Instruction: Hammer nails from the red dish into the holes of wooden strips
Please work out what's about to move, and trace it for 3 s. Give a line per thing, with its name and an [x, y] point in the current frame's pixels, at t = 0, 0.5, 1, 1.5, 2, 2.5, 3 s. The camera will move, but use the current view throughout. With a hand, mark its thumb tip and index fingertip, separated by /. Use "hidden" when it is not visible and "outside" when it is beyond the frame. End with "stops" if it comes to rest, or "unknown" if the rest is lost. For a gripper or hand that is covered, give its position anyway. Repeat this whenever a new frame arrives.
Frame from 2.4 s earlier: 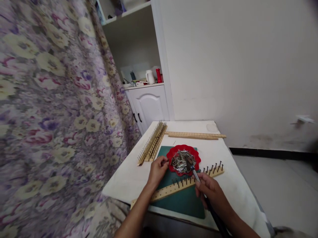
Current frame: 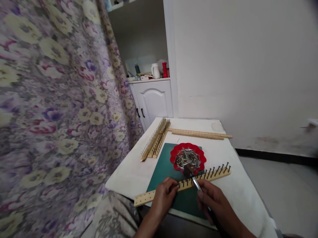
hammer with black grip: [202, 194] [203, 185] [197, 179] [200, 183] [195, 206] [193, 210] [182, 205]
left hand: [176, 186]/[178, 189] [177, 162]/[178, 165] unknown
right hand: [197, 189]/[194, 187] [200, 183]/[198, 179] [193, 173]/[192, 172] [197, 177]/[195, 176] [192, 201]/[191, 197] [190, 205]/[189, 202] [178, 198]/[176, 196]

